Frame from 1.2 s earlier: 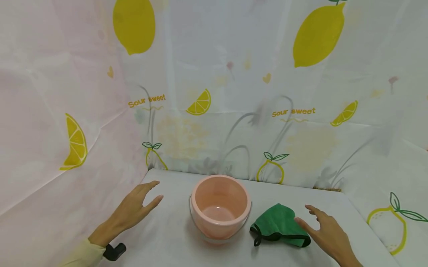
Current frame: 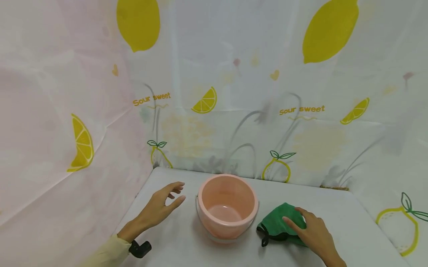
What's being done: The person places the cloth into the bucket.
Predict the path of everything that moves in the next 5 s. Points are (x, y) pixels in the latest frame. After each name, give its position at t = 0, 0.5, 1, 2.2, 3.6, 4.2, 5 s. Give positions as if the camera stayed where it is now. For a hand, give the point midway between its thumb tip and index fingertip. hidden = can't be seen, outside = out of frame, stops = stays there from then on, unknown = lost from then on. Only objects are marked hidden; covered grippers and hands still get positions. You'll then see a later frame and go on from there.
green cloth with black trim: (283, 223) (280, 222) (279, 222) (273, 225) (281, 215) (283, 212) (283, 208)
left hand: (180, 191) (194, 189) (199, 192) (201, 195) stops
right hand: (288, 214) (282, 215) (281, 214) (271, 223) (282, 211) (285, 209) (285, 204)

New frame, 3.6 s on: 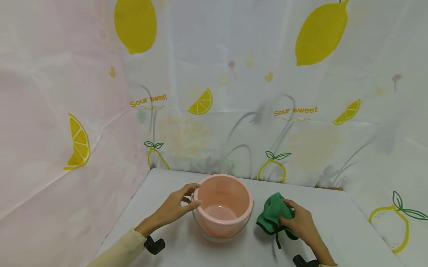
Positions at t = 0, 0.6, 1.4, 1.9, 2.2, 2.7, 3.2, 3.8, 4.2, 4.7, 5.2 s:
green cloth with black trim: (276, 214) (277, 212) (278, 207) (278, 203) (279, 201) (277, 199) (274, 196) (268, 193) (262, 192) (252, 191) (241, 190)
right hand: (277, 211) (279, 208) (280, 203) (280, 200) (281, 198) (280, 195) (276, 191) (270, 188) (264, 187) (253, 186) (243, 185)

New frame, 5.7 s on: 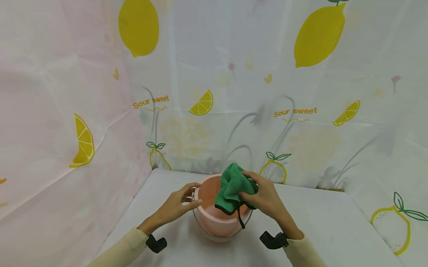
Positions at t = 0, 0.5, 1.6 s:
green cloth with black trim: (234, 189) (228, 191) (222, 196)
right hand: (236, 184) (229, 186) (221, 190)

